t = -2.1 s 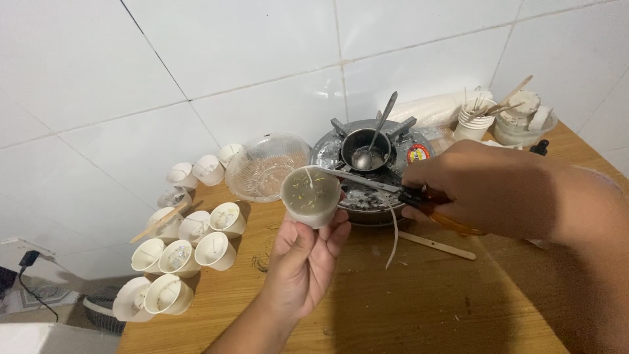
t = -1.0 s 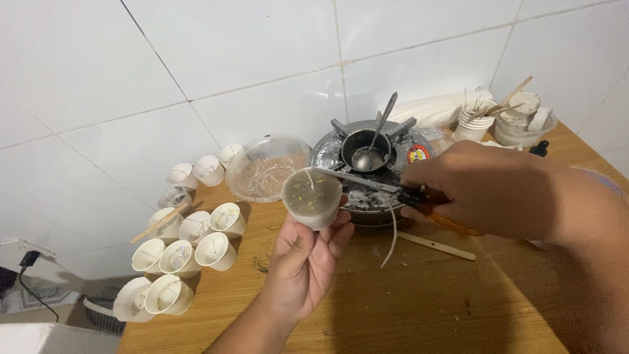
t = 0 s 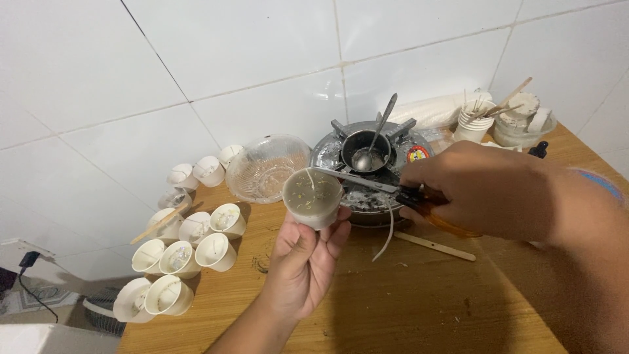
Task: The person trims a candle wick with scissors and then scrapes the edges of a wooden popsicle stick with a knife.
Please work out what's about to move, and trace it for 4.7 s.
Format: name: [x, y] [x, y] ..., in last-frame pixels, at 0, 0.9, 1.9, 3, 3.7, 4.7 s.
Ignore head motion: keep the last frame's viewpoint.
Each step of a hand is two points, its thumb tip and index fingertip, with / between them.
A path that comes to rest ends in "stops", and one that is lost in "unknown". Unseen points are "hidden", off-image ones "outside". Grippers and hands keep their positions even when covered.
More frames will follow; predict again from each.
right hand: [424, 208]/[431, 204] [443, 206]/[436, 208] [437, 208]/[434, 217] [436, 210]/[433, 205] [435, 210]/[434, 207] [432, 211]/[435, 210]

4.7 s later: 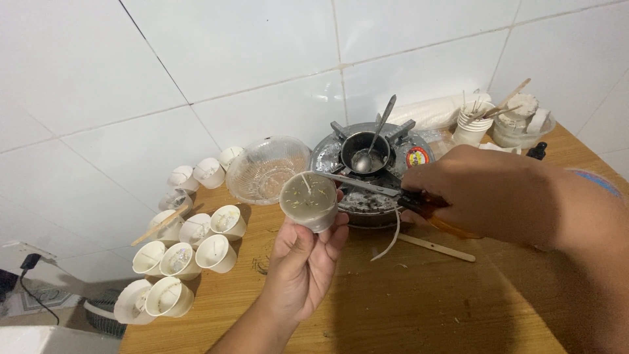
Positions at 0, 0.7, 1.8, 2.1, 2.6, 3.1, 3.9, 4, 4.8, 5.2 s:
scissors with amber handles: [408, 200] [409, 200] [409, 200] [411, 200] [411, 199] [411, 199] [411, 198] [412, 198] [415, 200] [431, 184]
length of white wick: [398, 226] [396, 226] [398, 224] [397, 225] [398, 224] [397, 223] [388, 220] [390, 224] [379, 220] [385, 267]
right hand: [432, 211]/[434, 211] [435, 210]/[433, 211] [445, 207]/[438, 213] [442, 208]/[442, 211] [444, 207]/[440, 206] [447, 213]/[438, 205] [424, 211]/[436, 203] [444, 204]/[439, 207] [451, 207]/[446, 206] [426, 204]/[448, 202]

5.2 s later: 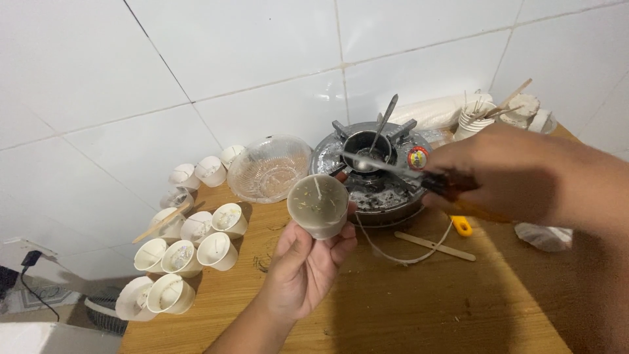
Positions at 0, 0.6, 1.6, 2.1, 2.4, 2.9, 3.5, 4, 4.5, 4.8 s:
grey wax candle: [318, 206] [294, 191] [347, 203] [368, 218] [363, 220] [357, 218] [366, 229] [369, 229] [388, 248] [391, 251]
scissors with amber handles: [434, 183] [440, 241] [383, 284] stops
left hand: [308, 230]/[333, 190] [269, 195]/[330, 184] [371, 232]/[325, 207] [358, 247]/[334, 229] [369, 249]/[320, 219] [371, 240]/[320, 233] [377, 251]/[328, 245] [384, 254]/[331, 242] [395, 283]/[345, 253] [397, 286]/[349, 254]
right hand: [429, 204]/[451, 202] [468, 261]/[464, 244] [388, 241]/[374, 195] [384, 242]/[372, 208] [385, 238]/[365, 206] [401, 231]/[393, 213] [376, 250]/[372, 238] [392, 227]/[393, 224] [415, 204]/[400, 197] [412, 213]/[395, 214]

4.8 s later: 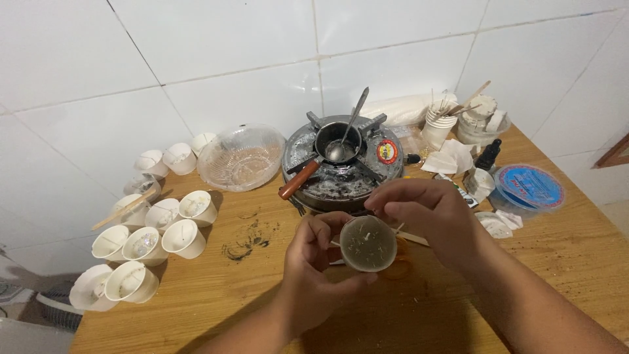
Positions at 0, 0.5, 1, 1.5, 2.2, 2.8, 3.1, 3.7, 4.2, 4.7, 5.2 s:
grey wax candle: [369, 244] [372, 248] [376, 251] [372, 247] [364, 240] [357, 235] [359, 238] [347, 230] [345, 234] [342, 234] [347, 242]
yellow-handled knife: [411, 186] [411, 186] [411, 186] [411, 186] [411, 186] [411, 186] [411, 186] [411, 186] [415, 188] [439, 184] [437, 143]
left hand: [374, 278]/[328, 247] [377, 280]/[330, 249] [380, 284]/[334, 252] [378, 279]/[332, 248] [372, 271]/[325, 245] [367, 261]/[323, 237] [369, 265]/[326, 240] [363, 252]/[317, 233] [358, 254]/[317, 238] [356, 252]/[326, 222] [357, 264]/[324, 245]
right hand: [390, 207]/[373, 208] [374, 220]/[370, 214] [378, 215]/[371, 216] [381, 216]/[378, 216] [395, 205]/[372, 218] [399, 197]/[390, 204] [383, 228]/[368, 215] [444, 184]/[453, 196] [411, 195]/[432, 213] [445, 195]/[472, 218] [488, 107]/[480, 117]

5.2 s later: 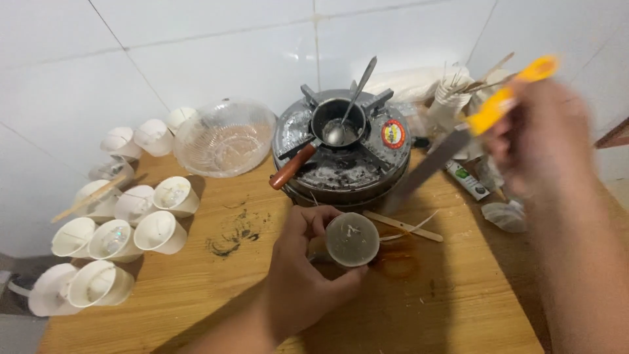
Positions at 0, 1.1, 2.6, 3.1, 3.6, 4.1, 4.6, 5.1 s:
yellow-handled knife: [470, 129] [412, 153] [409, 155] stops
right hand: [516, 83]/[506, 95] [438, 117]/[441, 126] [435, 119]/[440, 129] stops

